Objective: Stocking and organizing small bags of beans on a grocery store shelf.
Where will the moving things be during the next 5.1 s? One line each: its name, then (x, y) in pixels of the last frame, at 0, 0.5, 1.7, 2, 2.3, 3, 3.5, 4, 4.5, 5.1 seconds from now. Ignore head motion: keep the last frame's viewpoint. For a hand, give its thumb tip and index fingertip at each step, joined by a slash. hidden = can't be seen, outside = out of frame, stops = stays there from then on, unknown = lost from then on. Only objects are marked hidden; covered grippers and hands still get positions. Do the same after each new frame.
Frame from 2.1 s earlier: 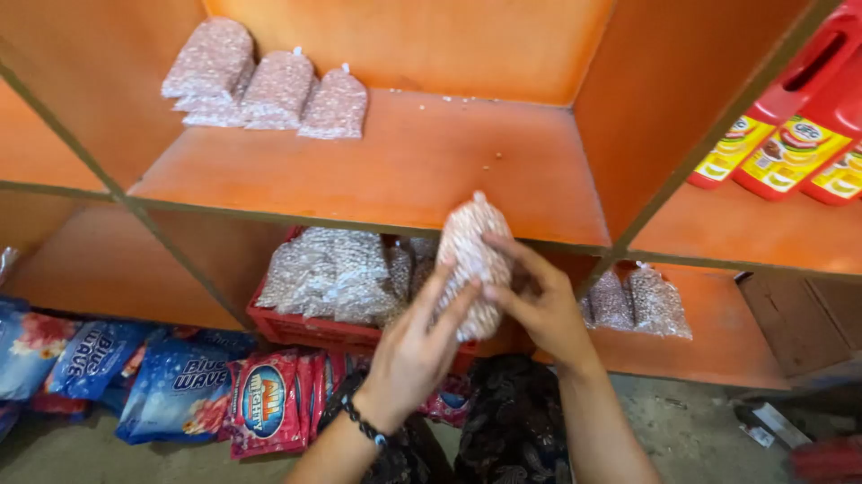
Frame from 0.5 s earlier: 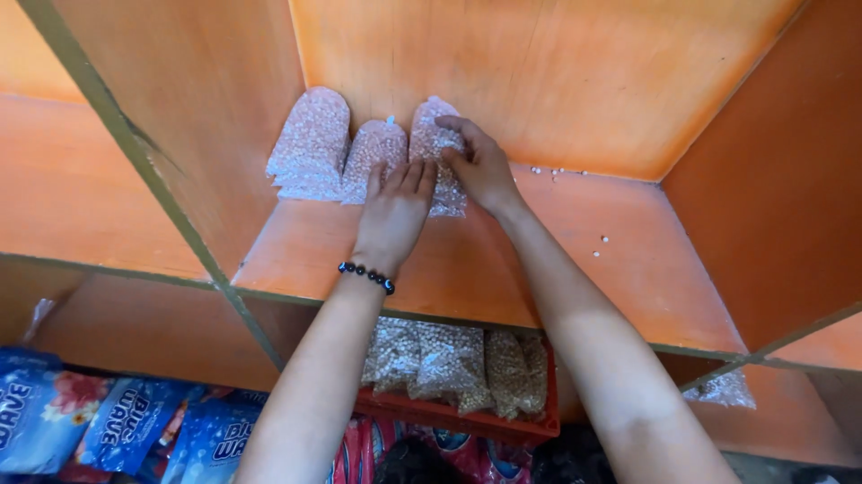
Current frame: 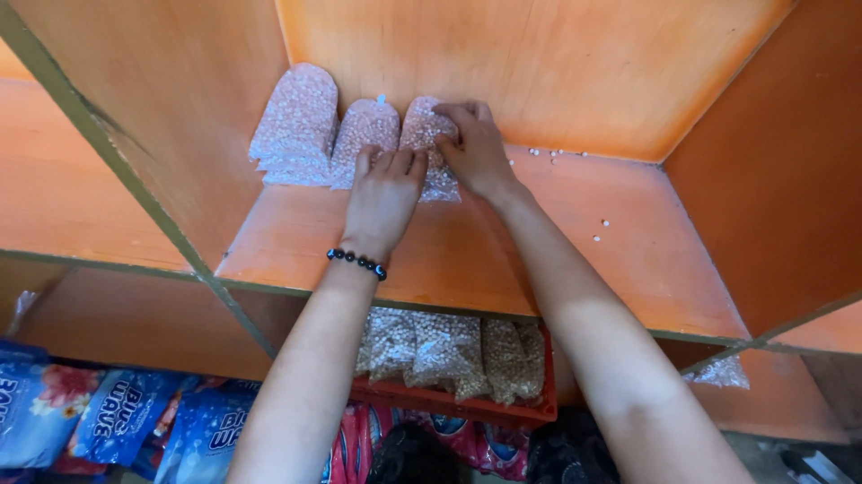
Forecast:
small clear bag of pinkish beans: (427, 145) (417, 138) (415, 137) (407, 129) (405, 128) (410, 126) (409, 138) (410, 136) (404, 123) (328, 109)
left hand: (412, 176)/(418, 156) (408, 179)/(419, 150) (411, 182)/(419, 155) (417, 187)/(428, 158) (420, 197)/(433, 168) (419, 194)/(428, 169) (326, 139)/(299, 106) (398, 185)/(414, 144) (412, 172)/(423, 140) (342, 161)/(351, 123)
right hand: (443, 138)/(440, 107) (433, 134)/(413, 101) (414, 126)/(412, 102) (413, 124)/(409, 101) (412, 123)/(409, 106) (414, 129)/(412, 108) (408, 147)/(407, 115) (427, 129)/(431, 105) (436, 121)/(437, 103) (372, 106)/(367, 80)

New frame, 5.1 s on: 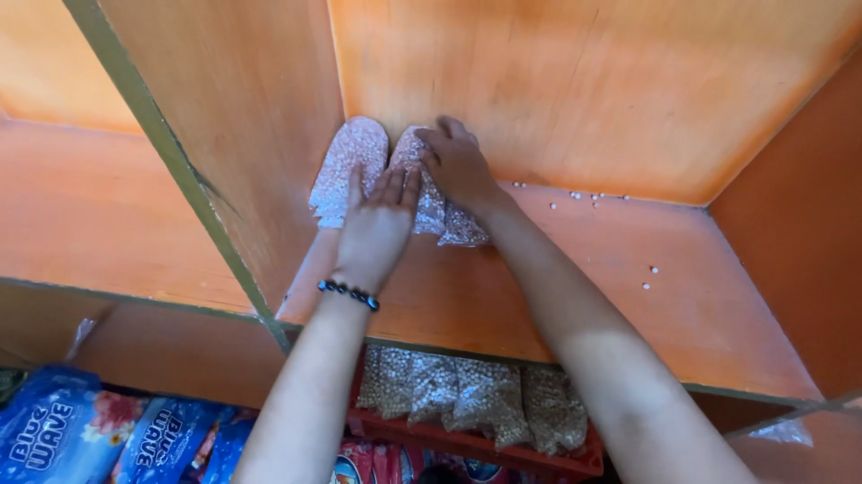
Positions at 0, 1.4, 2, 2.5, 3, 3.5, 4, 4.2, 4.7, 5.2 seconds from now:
small clear bag of pinkish beans: (418, 175) (423, 203) stops
small knotted bag of pinkish beans: (462, 226) (477, 203) (504, 222) (490, 273) (420, 194) (372, 156) (360, 148) (363, 156) (363, 156) (351, 149)
left hand: (401, 206)/(410, 171) (466, 249)/(471, 232) (464, 268)/(481, 226) (459, 289)/(482, 249) (382, 230)/(407, 163) (341, 196)/(345, 142) (347, 179)/(347, 142) (343, 178)/(344, 142) (342, 177)/(337, 146) (345, 175)/(335, 143)
right hand: (427, 153)/(423, 129) (478, 193)/(484, 174) (504, 201)/(503, 190) (511, 246)/(495, 228) (443, 165)/(432, 141) (395, 139)/(391, 117) (383, 145)/(380, 107) (375, 156)/(362, 131) (358, 206)/(354, 140) (358, 196)/(346, 124)

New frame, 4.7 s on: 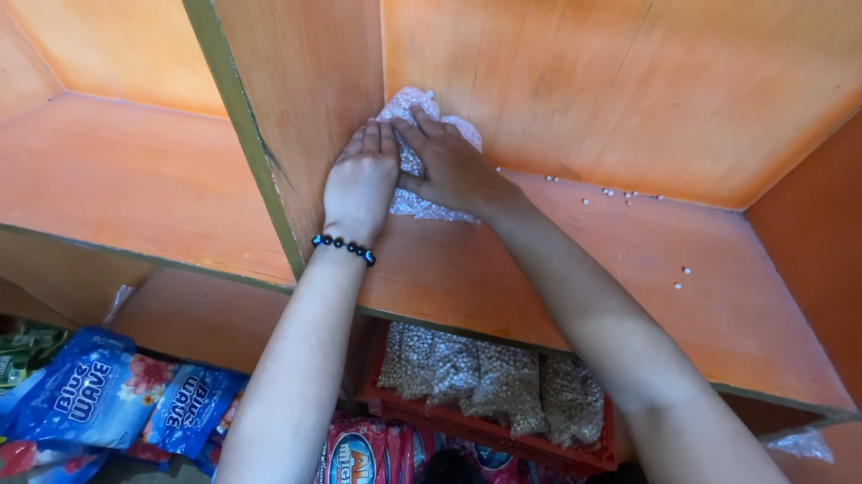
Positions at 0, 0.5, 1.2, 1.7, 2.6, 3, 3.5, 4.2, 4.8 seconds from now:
small knotted bag of pinkish beans: (408, 132) (397, 126) (394, 123) (400, 126) (389, 121) stops
left hand: (383, 154)/(379, 124) (385, 152)/(377, 120) (385, 150)/(379, 115) (396, 149)/(392, 103) (392, 141)/(386, 105) (385, 153)/(386, 111) (473, 260)/(494, 205) outside outside/(733, 469)
right hand: (397, 183)/(397, 118) (396, 173)/(390, 101) (396, 171)/(392, 92) (399, 186)/(410, 109) (407, 189)/(416, 128) (484, 229)/(473, 189) (614, 307)/(610, 276) outside outside/(807, 464)

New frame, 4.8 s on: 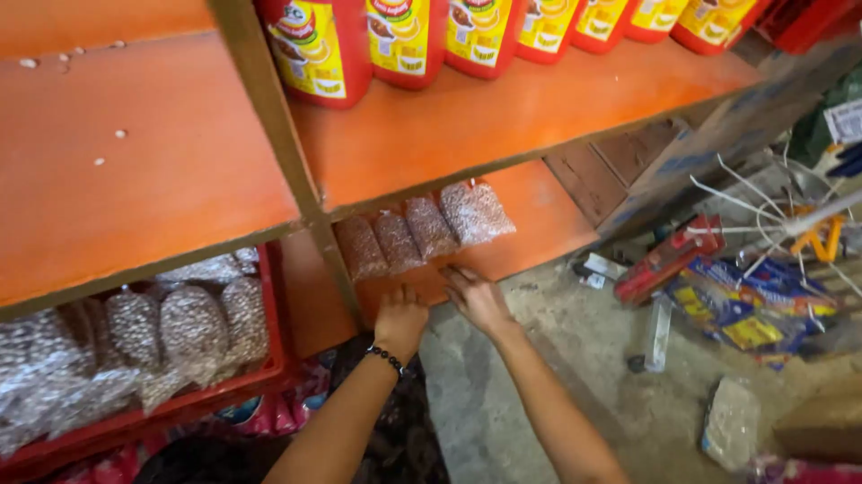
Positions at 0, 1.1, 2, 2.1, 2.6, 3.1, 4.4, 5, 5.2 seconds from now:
small plastic bag of speckled beans: (360, 247) (365, 247) (378, 261) (393, 275) (402, 334) outside outside outside outside
left hand: (415, 316)/(414, 303) (387, 288)/(379, 274) (400, 295)/(400, 296) (405, 295)/(405, 285) (412, 378)/(415, 342) (1, 478)/outside outside outside outside
right hand: (447, 289)/(443, 269) (385, 248)/(372, 244) (401, 280)/(396, 265) (420, 294)/(413, 269) (454, 364)/(436, 319) (147, 403)/(58, 363) outside outside outside

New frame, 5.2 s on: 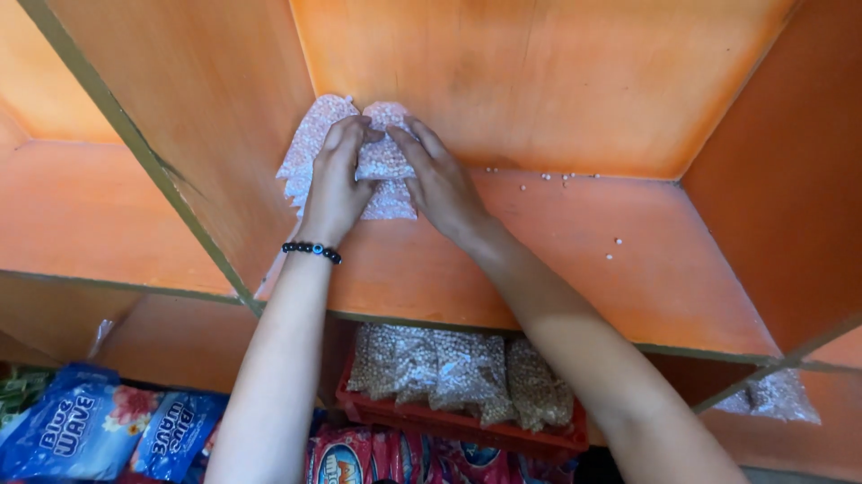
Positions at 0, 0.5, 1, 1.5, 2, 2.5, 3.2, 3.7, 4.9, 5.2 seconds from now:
left hand: (378, 182)/(373, 134) (356, 171)/(369, 132) (358, 163)/(361, 133) (348, 161)/(354, 122) (369, 133)/(367, 96) (396, 102)/(373, 85) (400, 102)/(381, 86) (397, 101)/(384, 89) (369, 156)/(364, 121) (352, 177)/(356, 130)
right hand: (416, 176)/(392, 127) (403, 178)/(389, 130) (395, 172)/(383, 128) (379, 173)/(378, 123) (381, 175)/(383, 132) (375, 179)/(387, 123) (369, 178)/(387, 121) (369, 175)/(388, 110) (388, 174)/(392, 133) (384, 171)/(392, 126)

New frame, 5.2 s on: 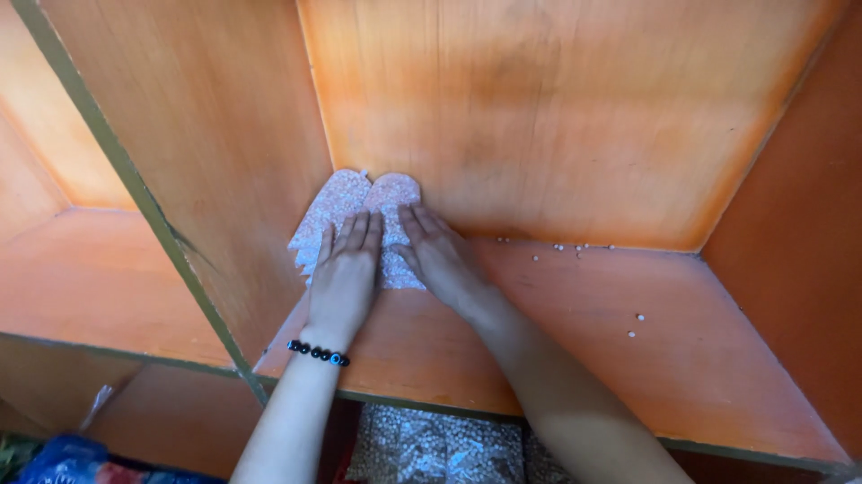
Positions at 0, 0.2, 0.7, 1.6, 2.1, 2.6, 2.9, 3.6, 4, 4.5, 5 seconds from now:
small clear bag of reddish beans: hidden hidden hidden (790, 464) (790, 464) (790, 464) (790, 464) (790, 464) (790, 464) (797, 445) (796, 449)
left hand: (366, 253)/(371, 212) (365, 254)/(371, 215) (358, 259)/(364, 222) (465, 394)/(460, 338) outside outside outside outside (759, 481)/(756, 446) (753, 466)/(756, 440) (749, 479)/(755, 449)
right hand: (396, 248)/(404, 208) (401, 256)/(397, 218) (413, 260)/(395, 231) outside outside outside outside (802, 483)/(796, 458) outside/(774, 449) (788, 483)/(775, 462) outside/(772, 452)

